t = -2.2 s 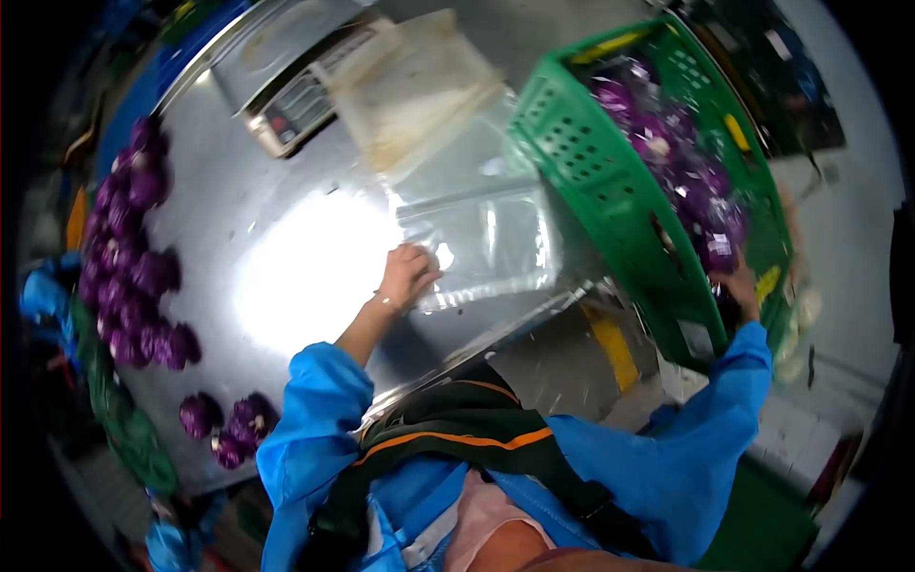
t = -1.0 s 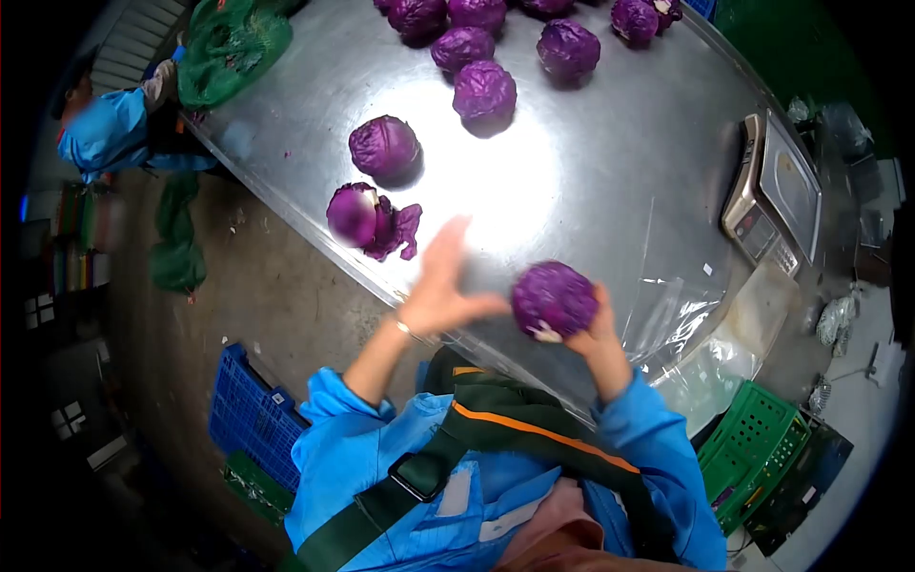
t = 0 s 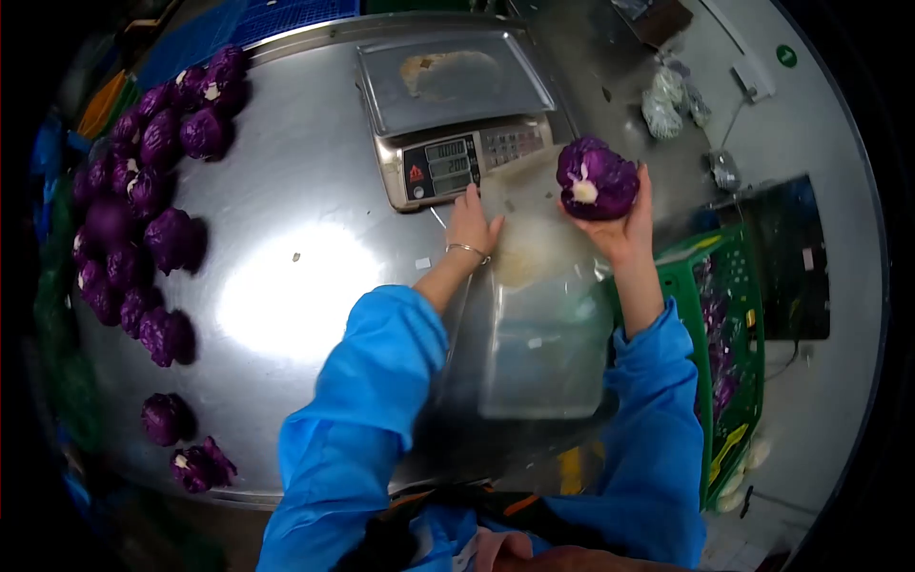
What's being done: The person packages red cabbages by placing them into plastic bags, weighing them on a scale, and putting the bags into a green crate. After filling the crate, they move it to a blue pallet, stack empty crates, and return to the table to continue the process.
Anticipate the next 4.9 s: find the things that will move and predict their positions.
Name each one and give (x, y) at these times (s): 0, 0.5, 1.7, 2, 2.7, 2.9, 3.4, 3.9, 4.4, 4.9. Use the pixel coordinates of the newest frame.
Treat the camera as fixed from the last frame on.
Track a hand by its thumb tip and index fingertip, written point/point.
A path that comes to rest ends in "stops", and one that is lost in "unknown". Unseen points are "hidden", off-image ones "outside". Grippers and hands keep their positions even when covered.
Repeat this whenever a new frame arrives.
red cabbage: (596, 179) (455, 66) (417, 95) (446, 74) (414, 419) (417, 421) (422, 425) (422, 425) (422, 425) (404, 425)
red cabbage: (194, 468) (194, 468) (347, 424) (337, 218) (406, 92) (406, 92) (406, 92) (399, 92) (346, 422) (370, 357)
stained translucent plastic sheet: (532, 222) (414, 353) (384, 400) stops
left hand: (495, 216)/(473, 190) (349, 427)/(342, 420) (313, 464)/(304, 391) (314, 241)/(284, 181) (339, 290)/(328, 261) (316, 433)/(276, 415) (360, 465)/(338, 444) (366, 463)/(357, 442) (360, 465)/(351, 438) (354, 435)/(328, 399)
right hand: (641, 165)/(600, 154) (438, 74)/(471, 40) (441, 171)/(478, 137) (427, 94)/(482, 55) (434, 445)/(409, 416) (435, 448)/(422, 397) (417, 43)/(470, 23) (361, 111)/(387, 61) (340, 447)/(311, 410) (394, 444)/(404, 392)

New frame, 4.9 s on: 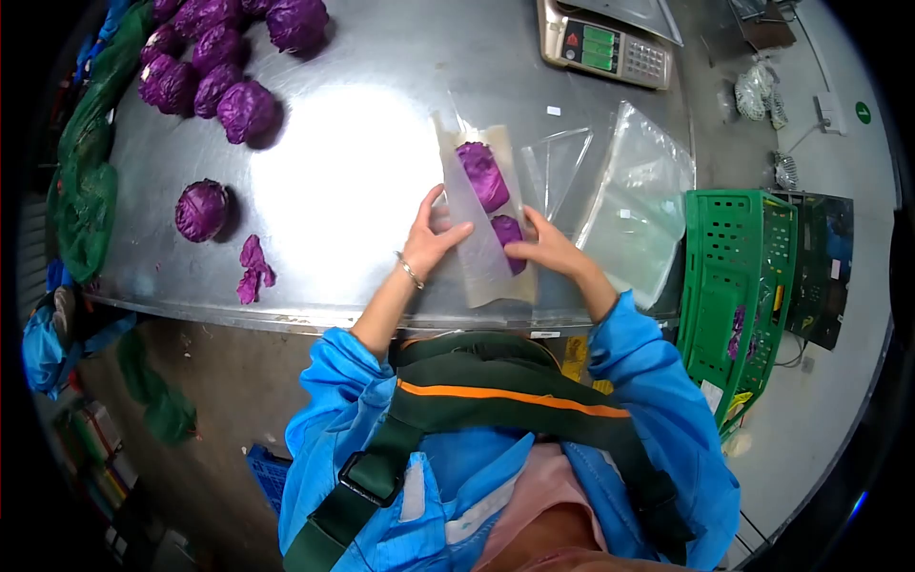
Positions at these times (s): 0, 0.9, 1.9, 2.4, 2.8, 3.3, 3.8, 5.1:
red cabbage: (506, 243) (642, 306) (533, 262) (498, 279) (498, 279) (498, 279) (498, 279) (522, 194)
red cabbage: (480, 176) (651, 245) (511, 194) (491, 209) stops
stained translucent plastic sheet: (483, 214) (647, 283) (509, 231) (493, 241) (493, 241) (493, 241) (493, 241) (528, 217)
clear plastic bag: (543, 172) (529, 166) (492, 120) (492, 170) (492, 177) (492, 191) (494, 191) (532, 208)
left hand: (467, 227)/(438, 194) (508, 193)/(508, 162) (499, 165)/(502, 156) (443, 214)/(439, 213) (455, 255)/(450, 249) (454, 265)/(448, 264) (469, 243)/(475, 226) (485, 172)/(494, 154)
right hand: (511, 243)/(523, 204) (645, 293)/(638, 273) (518, 224)/(548, 185) (533, 227)/(531, 228) (545, 249)/(538, 234) (537, 242)/(535, 238) (542, 235)/(543, 218) (625, 218)/(620, 181)

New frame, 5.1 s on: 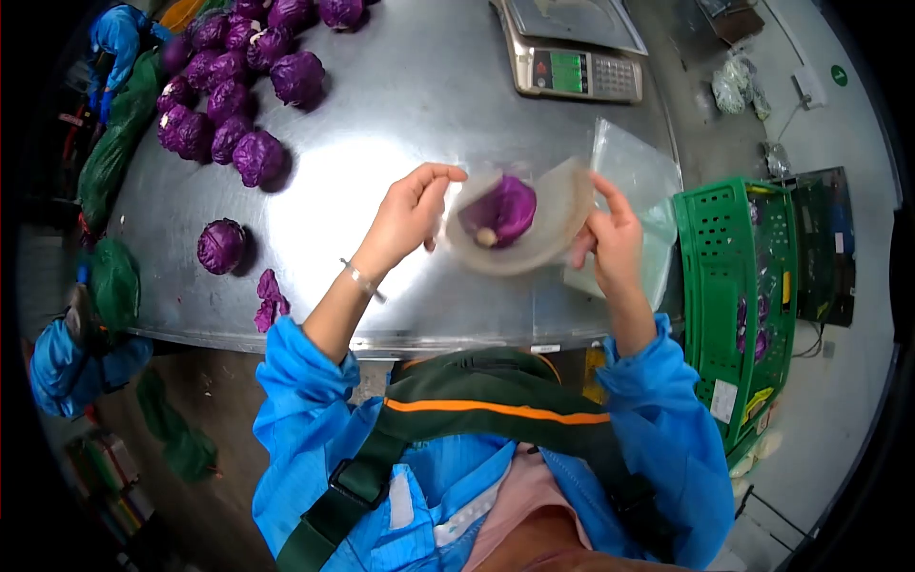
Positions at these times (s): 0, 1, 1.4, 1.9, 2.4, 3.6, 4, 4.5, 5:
red cabbage: (499, 212) (556, 201) (454, 233) (454, 233) (454, 233) (462, 244) (459, 240) (458, 280) (496, 285)
red cabbage: (486, 237) (486, 237) (486, 237) (486, 237) (486, 237) (458, 176) (453, 175) (479, 226) (468, 302)
stained translucent plastic sheet: (515, 236) (769, 128) (662, 147) stops
clear plastic bag: (508, 222) (548, 204) (471, 220) (458, 229) (450, 233) (473, 231) (474, 222) (475, 246) (476, 304)
left hand: (449, 187)/(458, 173) (549, 162)/(552, 152) (405, 250)/(402, 240) (395, 272)/(393, 281) (396, 273)/(392, 280) (367, 239)/(377, 227) (430, 294)/(447, 291) (382, 218)/(396, 213) (387, 276)/(403, 282)
right hand: (584, 213)/(576, 182) (828, 265)/(833, 263) (501, 242)/(511, 209) (401, 302)/(399, 291) (395, 302)/(395, 295) (551, 245)/(546, 236) (508, 287)/(494, 280) (597, 189)/(581, 192) (567, 251)/(576, 257)

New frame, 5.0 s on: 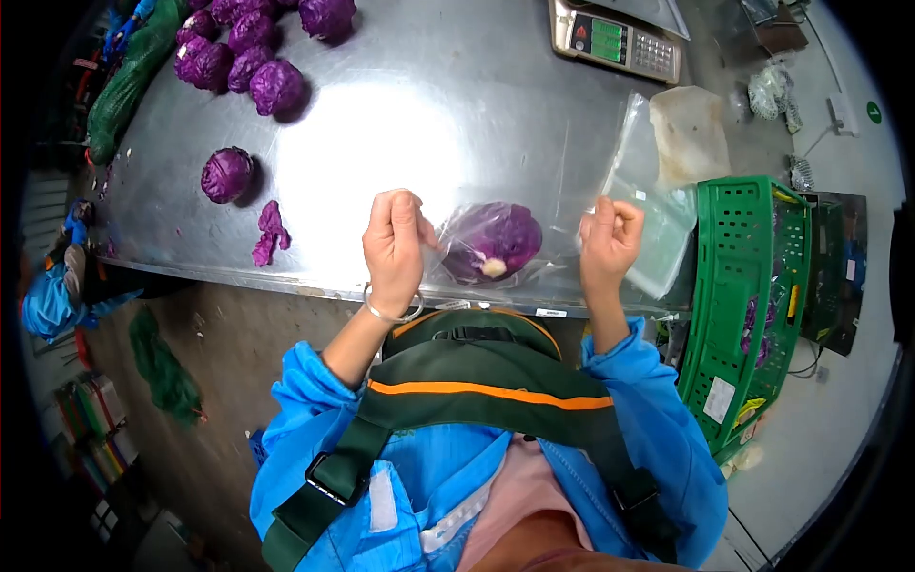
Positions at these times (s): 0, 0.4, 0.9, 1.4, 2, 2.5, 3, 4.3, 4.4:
red cabbage: (518, 229) (465, 259) (490, 246) (667, 289) hidden hidden (739, 379) (716, 401) (714, 401)
red cabbage: (483, 246) (489, 303) (500, 292) (688, 255) (754, 370) (739, 367) (742, 340) (724, 359) (724, 356)
clear plastic bag: (493, 246) (483, 294) (502, 279) (699, 283) (754, 369) (741, 367) (744, 362) (727, 387) (725, 385)
green plastic crate: (751, 307) (751, 307) (751, 307) (751, 307) (751, 307) (751, 307) (751, 307) (758, 336) (757, 335)
bag of red cabbages: hidden hidden hidden hidden hidden hidden (756, 304) (765, 353) (760, 346)
left hand: (402, 199)/(418, 210) (431, 284)/(436, 305) (483, 289)/(497, 246) (684, 308)/(722, 277) (648, 276)/(674, 263) (679, 261)/(699, 245) (750, 317)/(754, 324) (821, 220)/(817, 211) (817, 213)/(814, 203)
right hand: (596, 205)/(604, 213) (544, 300)/(545, 309) (516, 299)/(542, 249) (704, 300)/(708, 272) (745, 383)/(769, 367) (735, 375)/(756, 373) (743, 382)/(750, 369) (749, 442)/(750, 437) (745, 440)/(746, 437)

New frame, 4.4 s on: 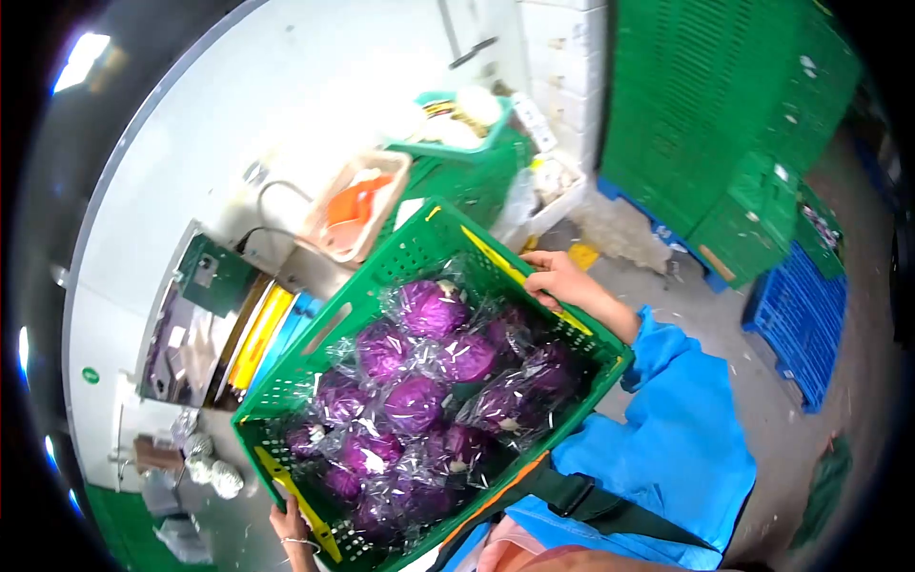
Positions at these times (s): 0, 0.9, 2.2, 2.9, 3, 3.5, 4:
red cabbage: (548, 372) (480, 478) (388, 408) (490, 416) (496, 424) (537, 393) hidden
red cabbage: (497, 408) (444, 458) (398, 386) (471, 389) (476, 397) (520, 370) hidden
clear plastic bag: (522, 390) (456, 468) (399, 403) (482, 402) (488, 410) (530, 382) (545, 386)
green plastic crate: (429, 393) (442, 384) (434, 325) (474, 324) (471, 332) (504, 321) (480, 327)
bag of red cabbages: (457, 452) (404, 433) (414, 354) (450, 353) (450, 361) (496, 347) (512, 349)
left hand: (288, 494)/(290, 503) (324, 337)/(323, 333) (456, 255)/(464, 249) (394, 270)/(398, 263) (395, 275)/(399, 270) (396, 319)/(389, 313) (469, 356)/(457, 353)
right hand: (530, 288)/(514, 268) (511, 456)/(532, 433) (432, 487)/(429, 485) (559, 421)/(556, 425) (568, 410)/(568, 413) (578, 440)/(593, 439) (587, 438)/(598, 440)

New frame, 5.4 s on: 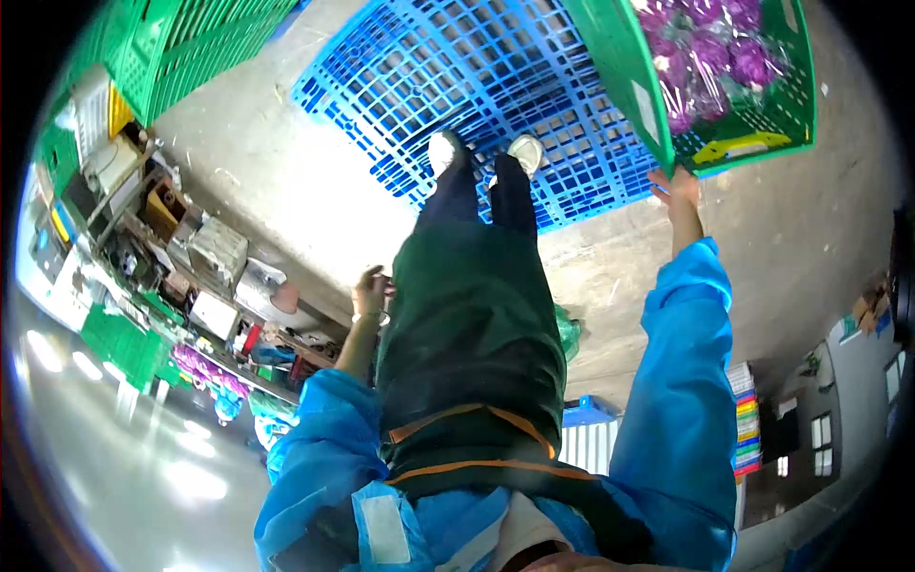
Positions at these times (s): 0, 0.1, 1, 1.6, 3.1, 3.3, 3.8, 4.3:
green plastic crate: (708, 64) (705, 62) outside outside outside hidden hidden hidden
green plastic crate: outside outside outside outside (77, 177) (58, 250) (42, 300) (39, 287)
left hand: (379, 272)/(380, 264) (396, 289)/(397, 280) (410, 336)/(412, 327) (326, 322)/(331, 314) unknown
right hand: (676, 163)/(665, 162) (675, 162)/(664, 162) (567, 228)/(568, 231) (293, 155)/(313, 157) (63, 172)/(60, 152) (55, 240)/(47, 227) unknown

